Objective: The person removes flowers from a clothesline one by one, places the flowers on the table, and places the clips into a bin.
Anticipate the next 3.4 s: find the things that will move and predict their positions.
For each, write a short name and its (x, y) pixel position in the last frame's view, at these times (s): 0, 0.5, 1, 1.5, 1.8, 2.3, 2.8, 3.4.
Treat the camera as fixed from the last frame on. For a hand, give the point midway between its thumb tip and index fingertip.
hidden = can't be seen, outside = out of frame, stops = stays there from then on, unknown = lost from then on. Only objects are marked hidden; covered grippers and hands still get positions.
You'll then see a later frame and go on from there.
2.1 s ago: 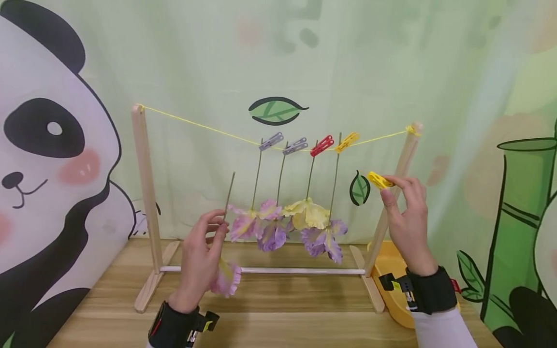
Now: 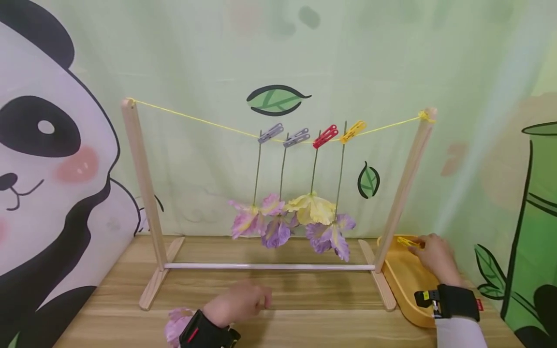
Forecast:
yellow clothespin: (406, 243) (404, 265) (405, 280) (405, 280) hidden hidden hidden hidden
right hand: (398, 239) (393, 257) (393, 246) (377, 222) (352, 218) (336, 218) (323, 180) (302, 146)

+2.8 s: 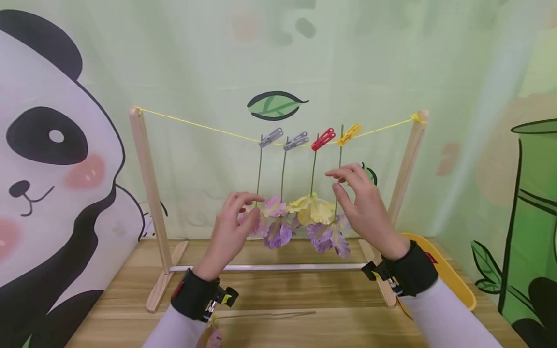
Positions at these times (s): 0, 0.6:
left hand: (260, 204) (259, 179)
right hand: (322, 180) (302, 149)

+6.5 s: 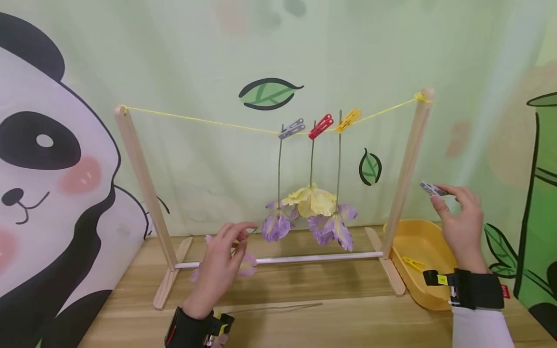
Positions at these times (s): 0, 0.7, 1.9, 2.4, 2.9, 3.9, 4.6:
pink artificial flower: (242, 263) (217, 274) (239, 282) (233, 289) stops
gray clothespin: (433, 189) (430, 208) hidden (415, 275) stops
left hand: (251, 230) (272, 266) (280, 279) (276, 270) (271, 252) (265, 197) unknown
right hand: (419, 190) (417, 208) (398, 257) (389, 234) (362, 236) (319, 166) unknown

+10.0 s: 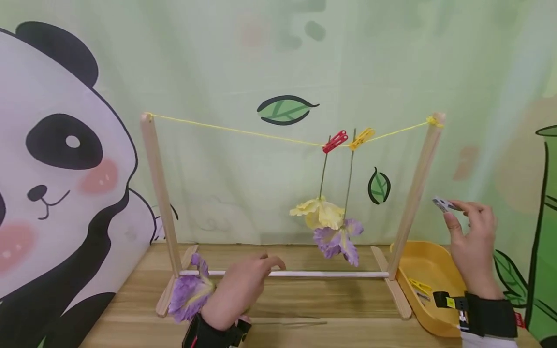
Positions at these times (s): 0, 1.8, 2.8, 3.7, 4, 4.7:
purple artificial flower: (192, 291) (207, 290) stops
gray clothespin: (445, 205) (417, 275) stops
left hand: (273, 263) (279, 290) (292, 249) (292, 206) (295, 190) (305, 173)
right hand: (430, 206) (408, 257) (377, 236) (361, 189) (354, 163) (333, 140)

